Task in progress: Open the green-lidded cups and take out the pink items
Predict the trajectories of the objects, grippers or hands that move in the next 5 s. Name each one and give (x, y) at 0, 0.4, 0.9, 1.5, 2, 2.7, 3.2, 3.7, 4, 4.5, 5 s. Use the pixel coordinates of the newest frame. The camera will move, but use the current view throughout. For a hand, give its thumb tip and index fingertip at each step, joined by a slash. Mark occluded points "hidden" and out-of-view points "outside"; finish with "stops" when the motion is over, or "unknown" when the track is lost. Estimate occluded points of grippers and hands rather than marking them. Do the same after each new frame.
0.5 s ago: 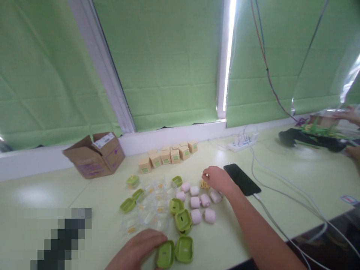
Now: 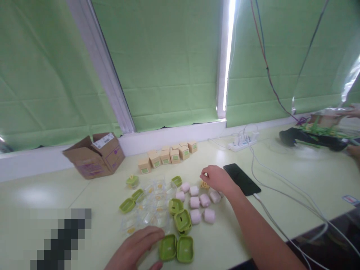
green cup lid: (132, 180) (132, 180) (132, 179) (140, 173) (173, 186) (174, 186) (175, 186) (178, 183) (180, 180) (185, 175) (185, 174)
clear plastic cup: (133, 185) (133, 185) (133, 185) (139, 180) (169, 194) (169, 195) (169, 195) (164, 194) (151, 206) (144, 241) (144, 238)
pale pink cylinder: hidden hidden hidden hidden hidden hidden hidden (173, 187) (175, 184) (180, 178) (180, 178)
left hand: (154, 256)/(161, 234) (135, 186)/(133, 183) (137, 182)/(130, 184) (144, 179)/(138, 174) (175, 195)/(171, 181) (174, 196)/(170, 187) (175, 196)/(169, 188) (172, 197)/(164, 189) (156, 209)/(152, 197) (132, 252)/(140, 227) (135, 247)/(142, 225)
right hand: (202, 175)/(204, 177) (201, 175)/(203, 177) (200, 174)/(203, 177) (196, 176)/(198, 179) (175, 198)/(175, 181) (176, 192)/(176, 189) (179, 186)/(177, 187) (183, 178)/(182, 182) (185, 174)/(185, 180) (188, 170)/(189, 176) (189, 169)/(189, 175)

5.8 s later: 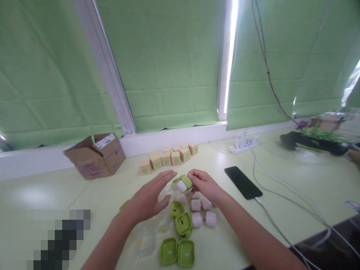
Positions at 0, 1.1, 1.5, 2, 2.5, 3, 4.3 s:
green cup lid: (186, 181) (174, 193) (174, 191) (175, 188) hidden hidden (173, 188)
pale pink cylinder: (181, 185) (179, 193) (180, 190) (180, 191) (178, 194) (177, 194) hidden
left hand: (167, 196)/(175, 175) (176, 201)/(178, 186) (176, 199)/(179, 185) (174, 195)/(177, 185) (171, 197)/(179, 193) (172, 196)/(179, 194) (171, 198)/(172, 183)
right hand: (187, 175)/(188, 181) (182, 187)/(179, 179) (177, 200)/(173, 185) (178, 201)/(174, 187) (178, 201)/(174, 190) (176, 200)/(174, 189) (211, 179)/(216, 181)

